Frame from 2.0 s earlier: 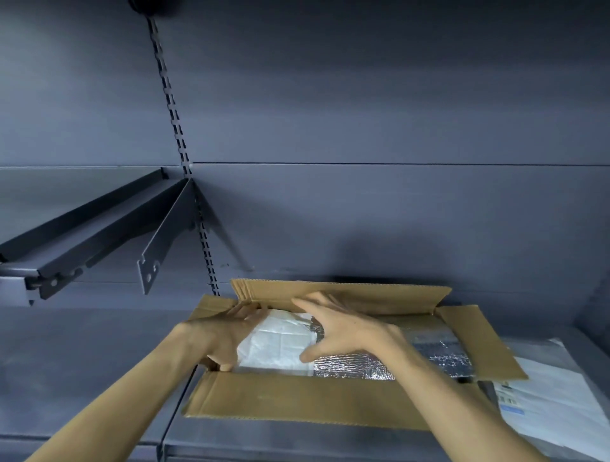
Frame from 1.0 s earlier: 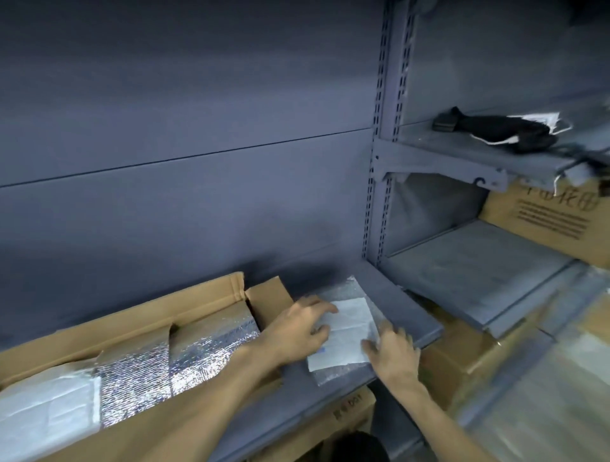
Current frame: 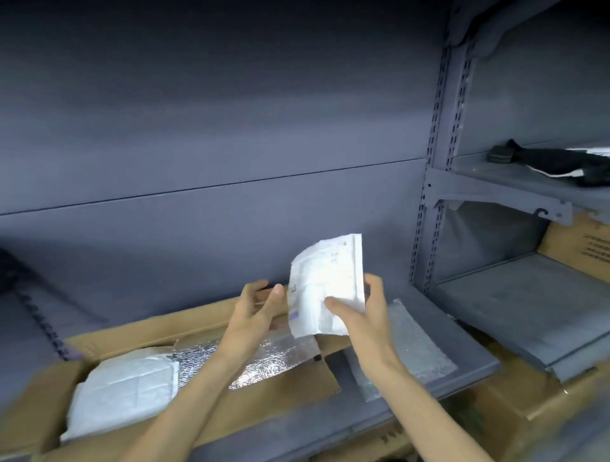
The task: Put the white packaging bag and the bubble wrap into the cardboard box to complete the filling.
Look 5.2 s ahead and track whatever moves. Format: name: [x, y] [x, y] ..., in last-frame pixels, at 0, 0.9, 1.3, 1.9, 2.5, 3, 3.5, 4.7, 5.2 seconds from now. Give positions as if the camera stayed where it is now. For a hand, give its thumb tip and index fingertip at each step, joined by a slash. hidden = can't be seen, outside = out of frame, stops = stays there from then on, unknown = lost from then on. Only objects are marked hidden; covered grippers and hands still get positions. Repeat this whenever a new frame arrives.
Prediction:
white padded mailer with label: [327, 286] [229, 352] [237, 355] [242, 363] [228, 362] [225, 365] [229, 362] stops
clear bubble wrap sheet: [402, 350] [402, 350] [402, 350] [402, 350] [402, 350] [402, 350] [402, 350] [395, 328] [267, 265]
left hand: [279, 287]/[273, 284] [213, 362]/[191, 334] [229, 386]/[228, 338] [212, 397]/[232, 334] [173, 377]/[182, 344] [177, 385]/[182, 350] [171, 371]/[181, 342] [333, 322]/[329, 310] [218, 289]/[204, 286]
right hand: [328, 302]/[349, 278] [260, 352]/[251, 327] [265, 370]/[243, 327] [272, 380]/[254, 335] [237, 366]/[225, 335] [240, 373]/[230, 342] [239, 367]/[232, 336] [432, 315]/[437, 317] [299, 257]/[305, 260]

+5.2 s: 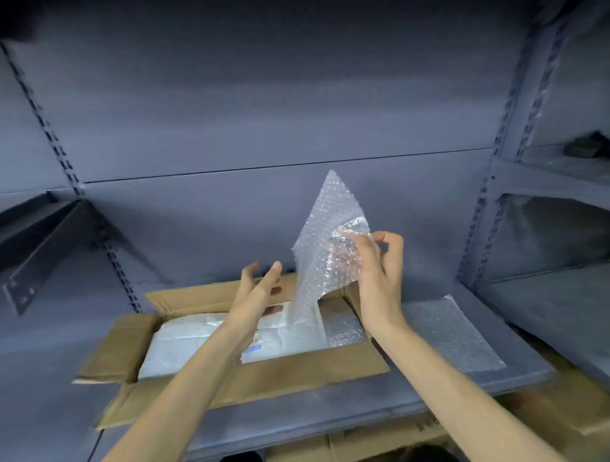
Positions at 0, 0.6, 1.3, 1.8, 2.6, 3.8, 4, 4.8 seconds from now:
clear bubble wrap sheet: [329, 243] [211, 321] [196, 334] [201, 340] [202, 345] [190, 353] [190, 353] [188, 348]
left hand: [279, 262]/[264, 260] [178, 320]/[162, 292] [188, 358]/[195, 316] [180, 372]/[197, 311] [175, 380]/[206, 319] unknown
right hand: [362, 238]/[367, 241] [258, 315]/[258, 293] [230, 351]/[222, 308] [230, 363]/[232, 312] [239, 364]/[239, 328] [196, 378]/[202, 320] [203, 377]/[203, 315] [319, 303]/[310, 290]

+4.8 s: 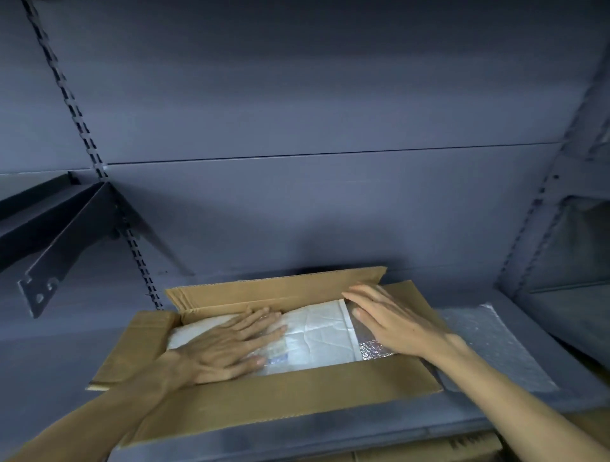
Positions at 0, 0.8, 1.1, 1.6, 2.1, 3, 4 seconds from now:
clear bubble wrap sheet: [494, 348] [494, 348] [485, 357] [398, 287] [331, 319] [345, 323] [341, 334]
left hand: [267, 356]/[285, 324] [326, 334]/[342, 302] [405, 331]/[422, 293] [340, 287]/[339, 265] [300, 330]/[282, 279] [326, 352]/[320, 300] [320, 370]/[316, 306]
right hand: [357, 308]/[345, 291] [439, 364]/[469, 341] [470, 366]/[474, 370] [377, 318]/[371, 296] [319, 341]/[313, 323] [357, 333]/[349, 290] [346, 332]/[346, 300]

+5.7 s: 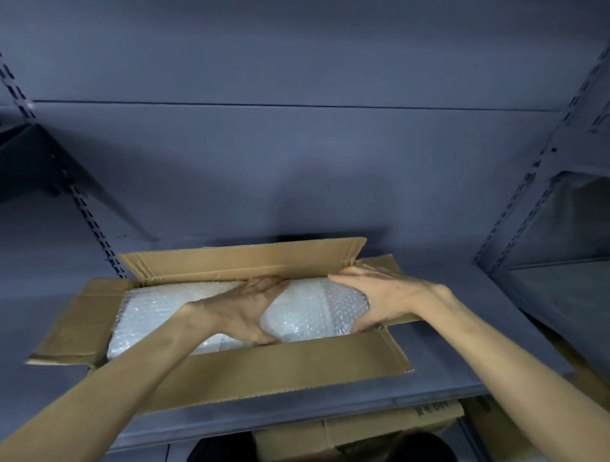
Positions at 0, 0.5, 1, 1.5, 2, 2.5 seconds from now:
right hand: [351, 330]/[330, 271] [344, 338]/[319, 274] [348, 339]/[318, 279] [345, 339]/[313, 282] [374, 316]/[312, 280] [318, 290]/[308, 263]

